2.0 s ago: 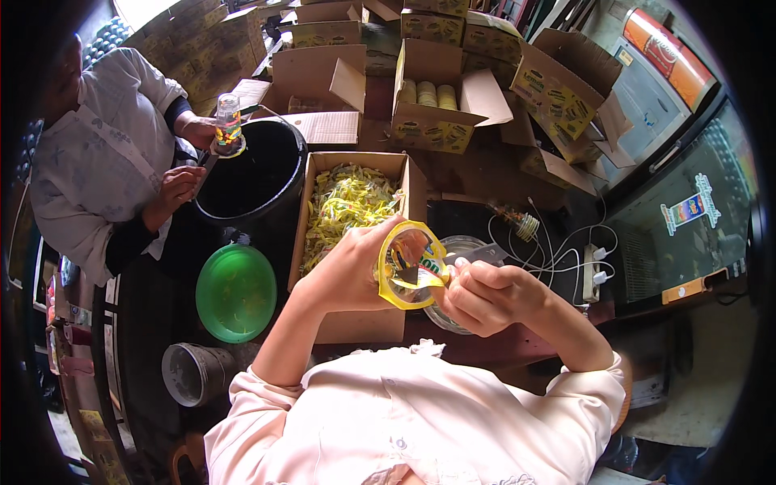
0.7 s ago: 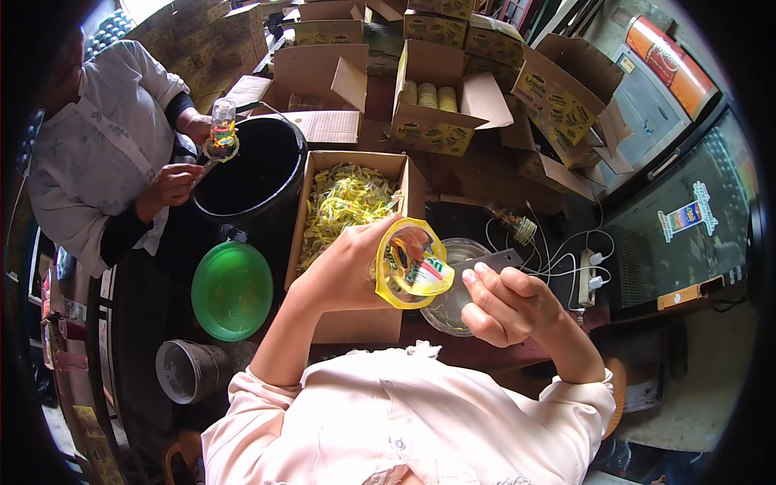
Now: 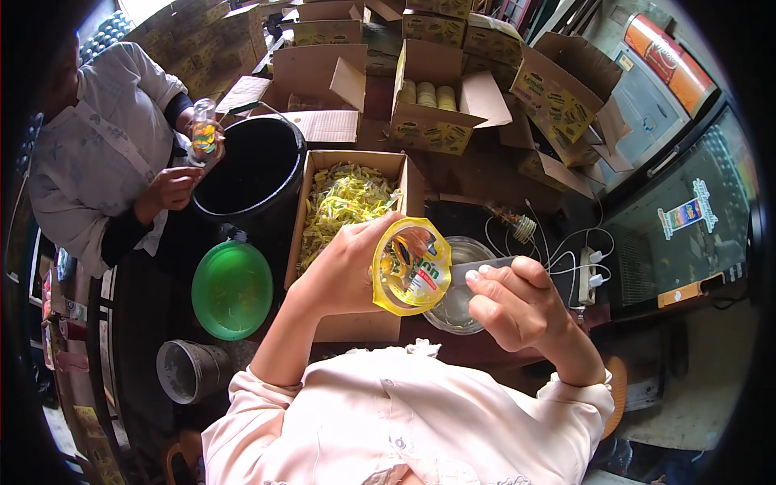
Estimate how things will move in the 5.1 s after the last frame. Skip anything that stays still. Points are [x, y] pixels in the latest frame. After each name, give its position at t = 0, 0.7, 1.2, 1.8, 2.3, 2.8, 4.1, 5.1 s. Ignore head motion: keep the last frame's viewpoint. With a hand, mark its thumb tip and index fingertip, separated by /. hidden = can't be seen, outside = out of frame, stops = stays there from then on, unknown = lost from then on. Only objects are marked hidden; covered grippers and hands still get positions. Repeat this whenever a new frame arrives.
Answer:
clear plastic cup with yellow rim: [410, 266] [412, 270] [408, 275] [408, 286] [411, 299] [399, 291] [337, 206] [324, 212]
flat metal cutter blade: [478, 269] [484, 260] [463, 252] [453, 266] [448, 274] [473, 255] [375, 222] [392, 225]
left hand: [409, 299]/[410, 219] [409, 307]/[419, 230] [407, 314]/[417, 233] [410, 335]/[430, 262] [398, 351]/[438, 281] [371, 346]/[423, 279] [329, 222]/[349, 178] [337, 252]/[326, 179]
right hand: [474, 290]/[482, 306] [469, 293]/[480, 307] [464, 281]/[472, 291] [447, 297]/[462, 307] [449, 299]/[460, 313] [487, 286]/[495, 300] [399, 254]/[374, 238] [402, 250]/[377, 238]

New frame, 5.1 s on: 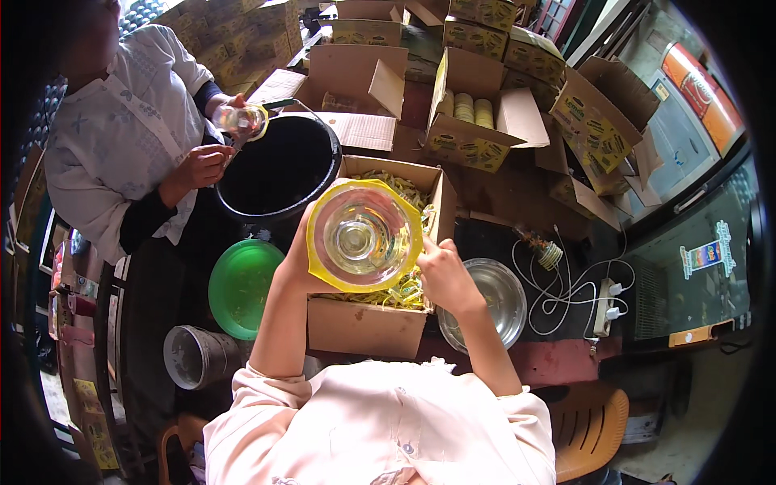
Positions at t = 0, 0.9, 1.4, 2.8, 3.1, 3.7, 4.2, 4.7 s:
clear plastic cup with yellow rim: [364, 235] [396, 277] [397, 272] [409, 291] [416, 291] [418, 276] [413, 271] [414, 283]
flat metal cutter blade: [424, 245] [457, 277] [455, 279] [463, 273] [472, 270] [483, 274] [468, 286] [468, 285]
left hand: [374, 278]/[368, 199] [411, 311]/[400, 237] [417, 309]/[399, 237] [420, 329]/[420, 259] [424, 335]/[431, 259] [433, 322]/[426, 237] [434, 313]/[417, 234] [433, 321]/[422, 247]
right hand: [431, 270]/[408, 256] [448, 288]/[463, 289] [446, 287]/[458, 291] [455, 287]/[466, 286] [460, 286]/[473, 283] [468, 289]/[481, 290] [459, 296]/[473, 302] [459, 294]/[472, 296]

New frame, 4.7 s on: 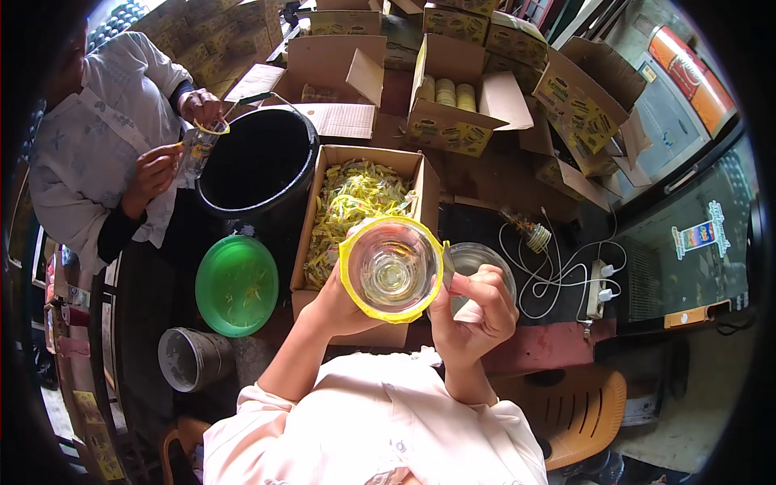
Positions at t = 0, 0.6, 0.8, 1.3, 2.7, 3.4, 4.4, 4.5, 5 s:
clear plastic cup with yellow rim: [392, 269] [395, 277] [397, 279] [394, 277] [392, 275] [387, 275] [396, 286] [397, 290] [391, 256]
left hand: [415, 309]/[398, 231] [416, 319]/[403, 238] [414, 322]/[409, 241] [408, 322]/[407, 241] [411, 320]/[398, 244] [404, 313]/[387, 242] [401, 326]/[394, 245] [403, 328]/[398, 245] [418, 299]/[388, 217]
right hand: [439, 279]/[451, 281] [442, 284]/[454, 284] [444, 280]/[456, 281] [439, 277]/[455, 276] [436, 274]/[485, 236] [435, 272]/[485, 239] unknown

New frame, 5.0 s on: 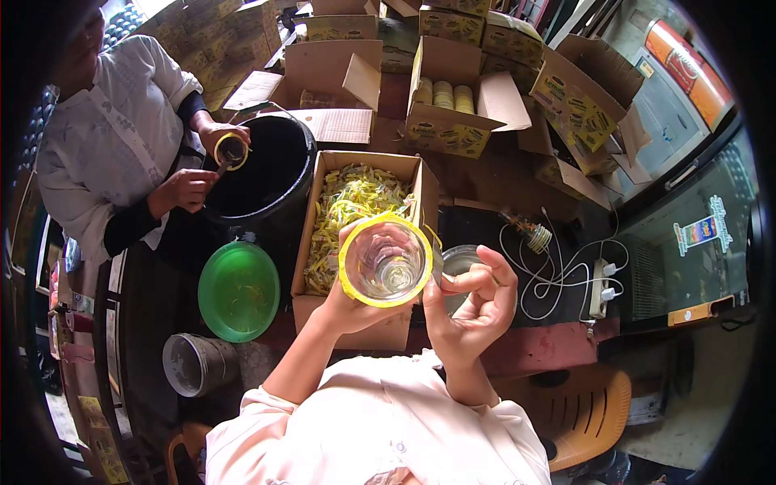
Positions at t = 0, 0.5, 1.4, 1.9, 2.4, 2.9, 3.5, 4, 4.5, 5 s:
clear plastic cup with yellow rim: [386, 261] [387, 255] [393, 264] [384, 254] [360, 243] [356, 237] [372, 273] [376, 281] [378, 280] [381, 288]
flat metal cutter blade: [438, 267] [450, 270] [447, 255] [443, 256] [436, 247] [403, 255] [434, 272] [427, 292] [436, 283] [438, 272]
left hand: [414, 303]/[382, 222] [419, 297]/[388, 222] [415, 298]/[393, 230] [409, 291]/[382, 224] [372, 281]/[363, 206] [378, 283]/[357, 202] [405, 325]/[357, 236] [408, 318]/[360, 249] [411, 320]/[358, 243] [403, 320]/[377, 252]
right hand: [429, 280]/[481, 247] [435, 283]/[495, 263] [436, 273]/[491, 246] [433, 271]/[490, 247] [422, 267]/[485, 229] [399, 267]/[447, 258] [421, 284]/[487, 265] [418, 300]/[471, 303] [420, 298]/[489, 273] [426, 288]/[484, 247]

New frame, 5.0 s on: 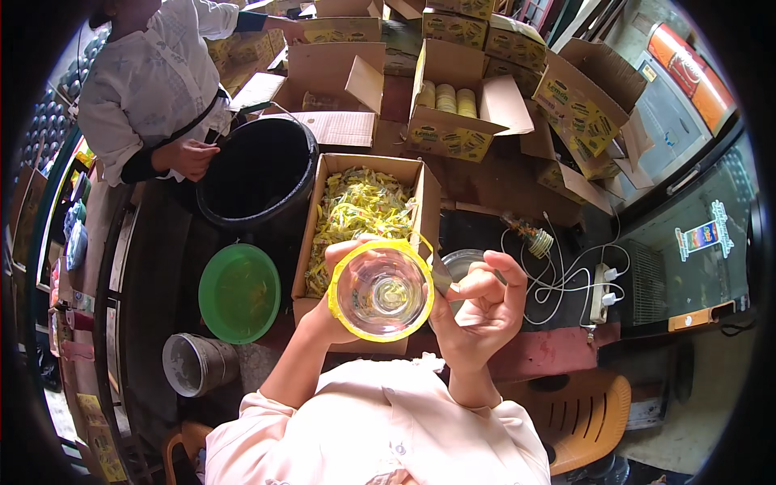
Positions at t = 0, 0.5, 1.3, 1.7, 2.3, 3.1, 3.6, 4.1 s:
clear plastic cup with yellow rim: [382, 291] [392, 300] [343, 260] [348, 281] [348, 303] [343, 264] [345, 261] [348, 259]
flat metal cutter blade: [440, 275] [441, 269] [397, 253] [403, 266] [396, 286] [388, 242] [394, 237] [391, 243]
left hand: [404, 324]/[378, 255] [402, 335]/[400, 262] [384, 303]/[332, 225] [380, 322]/[337, 241] [366, 355]/[348, 263] [372, 311]/[335, 230] [375, 309]/[338, 218] [385, 311]/[348, 220]
right hand: [428, 291]/[487, 251] [431, 286]/[487, 243] [392, 270]/[450, 235] [394, 288]/[461, 249] [394, 309]/[450, 247] [386, 265]/[434, 204] [388, 260]/[448, 199] [391, 258]/[452, 211]

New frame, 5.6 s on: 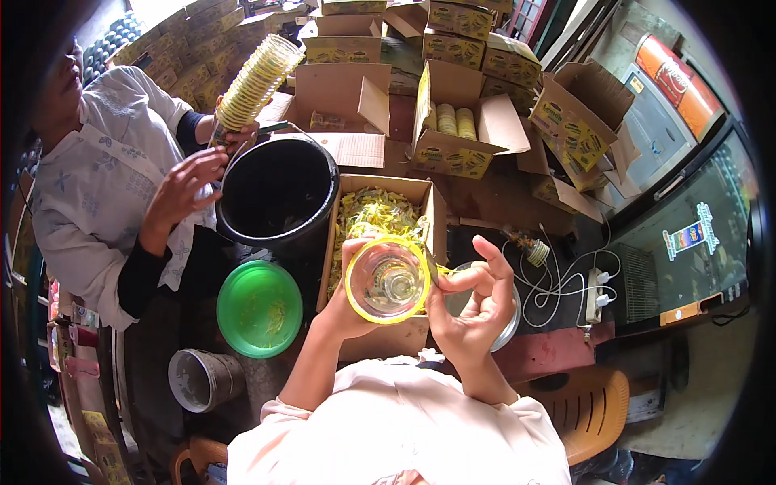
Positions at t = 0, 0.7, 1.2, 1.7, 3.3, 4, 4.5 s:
clear plastic cup with yellow rim: [388, 280] [392, 293] [392, 289] [388, 276] [374, 294] [338, 300] [352, 279]
flat metal cutter blade: [432, 267] [429, 267] [432, 268] [430, 265] [430, 236] [416, 257] [442, 262]
left hand: [415, 315]/[390, 246] [411, 324]/[402, 265] [420, 325]/[391, 248] [417, 305]/[381, 245] [387, 335]/[396, 269] [361, 330]/[341, 271] [374, 301]/[355, 262]
right hand: [428, 285]/[478, 236] [434, 285]/[470, 234] [433, 281]/[470, 233] [427, 283]/[471, 237] [424, 257]/[457, 206] [416, 278]/[415, 273] [435, 276]/[439, 265]

